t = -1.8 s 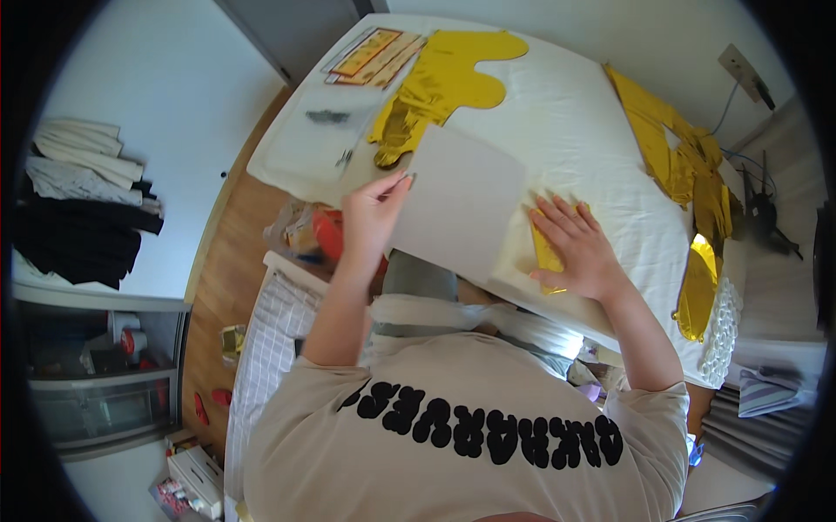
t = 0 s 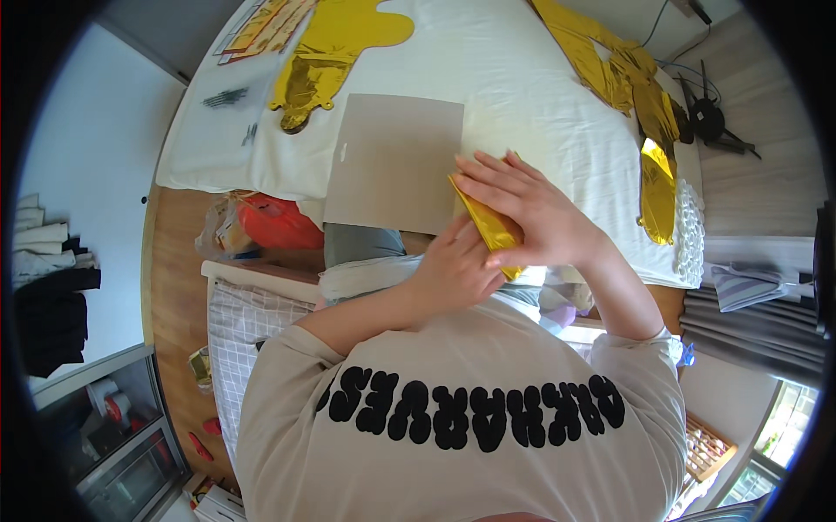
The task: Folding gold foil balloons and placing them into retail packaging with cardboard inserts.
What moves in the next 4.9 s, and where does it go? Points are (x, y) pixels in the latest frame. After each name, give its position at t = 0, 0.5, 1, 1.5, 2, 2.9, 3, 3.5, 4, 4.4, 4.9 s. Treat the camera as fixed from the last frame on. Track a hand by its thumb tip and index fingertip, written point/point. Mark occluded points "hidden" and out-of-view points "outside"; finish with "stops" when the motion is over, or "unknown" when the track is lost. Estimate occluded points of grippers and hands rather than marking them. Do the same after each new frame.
grey cardboard insert: (396, 163) (395, 159) (490, 171) stops
folded gold foil balloon: (491, 224) (417, 158) (510, 177) (517, 177) (522, 178) (534, 178) (534, 178) (534, 178) (537, 172) (524, 177) (516, 178)
left hand: (504, 269)/(513, 235) (364, 202)/(362, 181) (468, 214)/(472, 183) (493, 212)/(493, 150) (488, 214)/(488, 148) unknown
right hand: (482, 265)/(461, 176) (384, 176)/(396, 116) (485, 173)/(490, 132) (521, 163)/(517, 126) (542, 226)/(528, 146) (628, 186)/(636, 164) (675, 191)/(678, 183) (676, 186)/(680, 184) (545, 199)/(542, 179) (565, 196)/(565, 171) (542, 206)/(544, 172)

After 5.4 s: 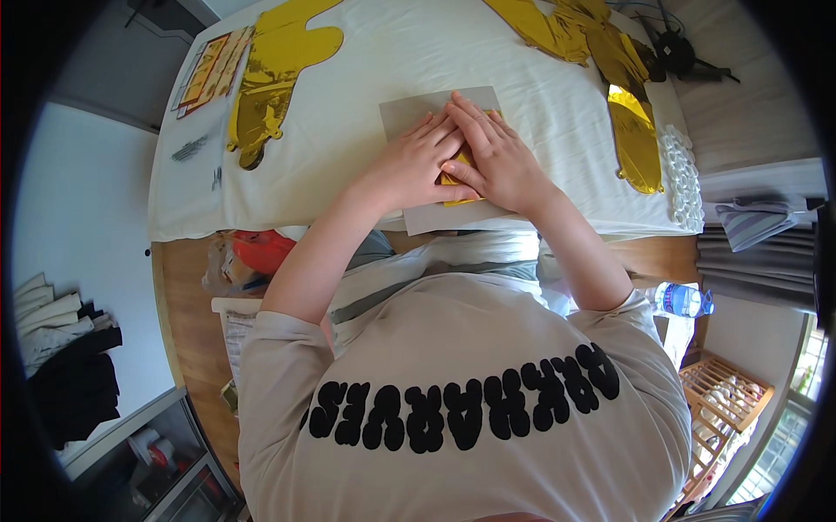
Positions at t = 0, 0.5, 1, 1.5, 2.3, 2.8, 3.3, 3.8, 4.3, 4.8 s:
clear plastic bag with warning text: (189, 154) (189, 154) (189, 154) (189, 154) (228, 154) (313, 153) (335, 182) (346, 176) (342, 175) (350, 176)
thin adhesive backing strip: hidden hidden hidden hidden hidden hidden (397, 237) (427, 239) (416, 244) hidden
left hand: (472, 194)/(469, 125) (453, 209)/(448, 120) (357, 175)/(334, 120) (196, 179)/(181, 168) (248, 160)/(240, 144) (367, 193)/(369, 158) (378, 198)/(382, 156) (409, 186)/(387, 132) (380, 188)/(372, 147) (398, 167)/(373, 133)
right hand: (443, 165)/(452, 109) (444, 181)/(454, 110) (442, 201)/(446, 113) (450, 201)/(454, 111) unknown

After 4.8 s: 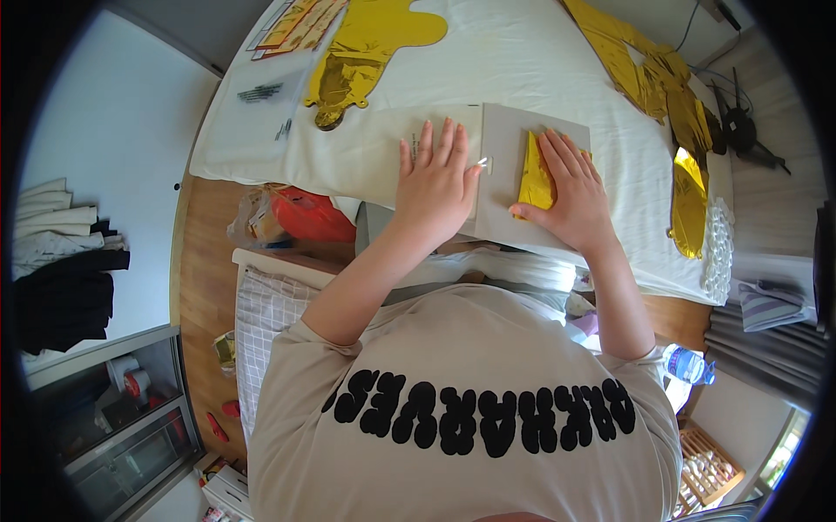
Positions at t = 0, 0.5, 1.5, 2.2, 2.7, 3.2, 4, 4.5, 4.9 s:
grey cardboard insert: (532, 179) (535, 183) (525, 182) (495, 174) (496, 159) (476, 140) (457, 146) (443, 156) (482, 186)
folded gold foil balloon: (547, 177) (551, 185) (541, 186) (507, 175) (510, 173) (483, 150) (465, 154) (444, 154) (492, 192)
clear plastic bag with warning text: (428, 166) (434, 166) (458, 171) (476, 170) (493, 161) (473, 140) (458, 147) (445, 159) (485, 191)
left hand: (475, 170)/(457, 130) (486, 174)/(471, 132) (492, 176)/(492, 145) (491, 181)/(487, 137) (494, 190)/(489, 140) (480, 162)/(469, 115) (472, 138)/(489, 125) (485, 162)/(480, 131) (498, 197)/(519, 178)
right hand: (514, 208)/(547, 135) (517, 217)/(552, 142) (519, 188)/(524, 148) (487, 171)/(504, 129) (504, 198)/(518, 157) (484, 182)/(490, 140) (475, 191)/(476, 159) (468, 198)/(465, 176) (515, 246)/(509, 234)

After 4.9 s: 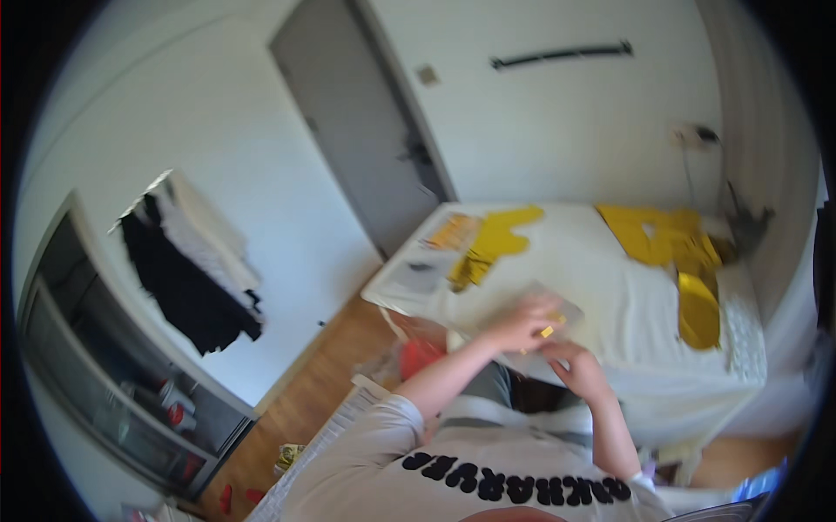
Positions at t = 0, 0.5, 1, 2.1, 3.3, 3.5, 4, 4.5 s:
folded gold foil balloon: (538, 329) (526, 323) (517, 326) (537, 321) stops
clear plastic bag with warning text: (533, 326) (523, 321) (514, 320) (533, 316) (533, 316) (532, 319) stops
left hand: (548, 340)/(561, 326) (531, 362)/(540, 330) (514, 366)/(530, 349) (557, 345)/(563, 313) (559, 328)/(562, 302) (527, 300)/(534, 279) (538, 321)/(548, 305) (558, 341)/(575, 325)
right hand: (551, 362)/(546, 352) (569, 351)/(565, 339) (548, 362)/(544, 344) (754, 281)/(757, 279) (588, 335)/(589, 324) (583, 334)/(586, 322) (591, 328)/(591, 318) (591, 341)/(581, 327)

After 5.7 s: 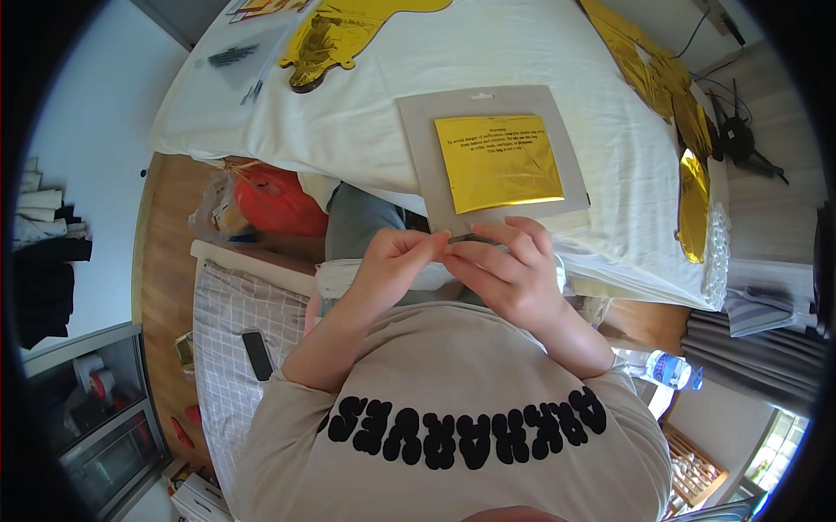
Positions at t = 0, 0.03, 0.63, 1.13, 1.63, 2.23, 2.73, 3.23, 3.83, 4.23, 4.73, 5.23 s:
grey cardboard insert: (494, 159) (496, 160) (497, 173) (500, 185) (490, 179) (493, 189) (492, 193) (487, 211) (483, 220) (490, 208) (560, 117) (542, 121)
folded gold foil balloon: (499, 162) (501, 163) (502, 180) (498, 188) (488, 182) (490, 195) (489, 201) (482, 218) (476, 226) (480, 219) (552, 125) (535, 130)
clear plastic bag with warning text: (495, 163) (497, 164) (499, 177) (501, 187) (489, 181) (493, 189) (492, 193) (487, 211) (483, 220) (490, 208) (560, 117) (543, 121)
thin clear straw: hidden hidden hidden hidden hidden (561, 215) (556, 228) (547, 249) (541, 259) hidden hidden hidden
thin adhesive backing strip: (503, 248) (503, 249) (509, 258) (677, 307) hidden hidden hidden hidden hidden hidden hidden hidden
left hand: (441, 238)/(451, 256) (441, 237)/(450, 255) (440, 255)/(448, 276) (401, 232)/(407, 262) (401, 231)/(404, 191) (422, 248)/(430, 229) (406, 233)/(411, 213) (393, 236)/(390, 204) (456, 279)/(463, 254) (393, 229)/(406, 195) (470, 112)/(449, 109) (507, 106)/(504, 85)
right hand: (467, 270)/(457, 257) (467, 272)/(456, 259) (467, 290)/(453, 281) (722, 300)/(724, 309) (558, 304)/(568, 245) (559, 273)/(562, 271) (551, 276)/(563, 284) (544, 286)/(557, 282) (541, 290)/(543, 296) (546, 292)/(544, 299) (624, 190)/(633, 181) (623, 174)/(628, 163)

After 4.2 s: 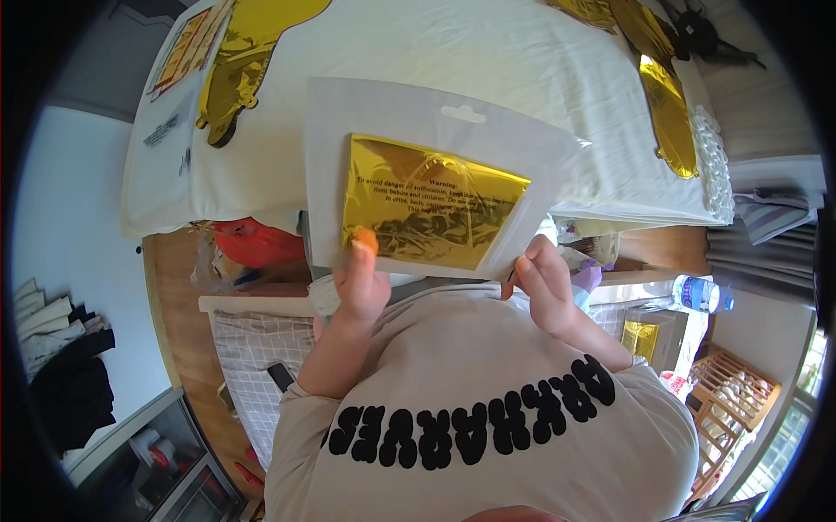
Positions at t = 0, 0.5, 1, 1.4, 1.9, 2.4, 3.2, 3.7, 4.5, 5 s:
grey cardboard insert: (438, 189) (476, 71) (464, 81) (549, 152) (598, 215) (613, 230) (619, 287) (685, 358) (667, 349) (640, 341)
folded gold foil balloon: (431, 204) (469, 83) (459, 94) (539, 167) (589, 231) (603, 246) (605, 297) (683, 356) (666, 349) (630, 341)
clear plastic bag with warning text: (438, 189) (476, 71) (464, 81) (549, 152) (598, 215) (613, 230) (619, 287) (685, 358) (667, 349) (640, 341)
left hand: (346, 243)/(351, 205) (364, 109)/(344, 115) (405, 85)/(398, 65) (503, 121)/(499, 94) (567, 149)/(567, 152) (582, 162)/(583, 162) (612, 238)/(601, 238) (565, 252)/(568, 243) (532, 241)/(538, 241) (526, 247)/(532, 246)
right hand: (522, 259)/(522, 266) (570, 125)/(578, 112) (567, 108)/(570, 94) (604, 148)/(602, 126) (670, 207)/(648, 201) (684, 229)/(663, 214) (638, 275)/(646, 254) (697, 365)/(701, 360) (668, 352)/(672, 348) (655, 352)/(653, 343)

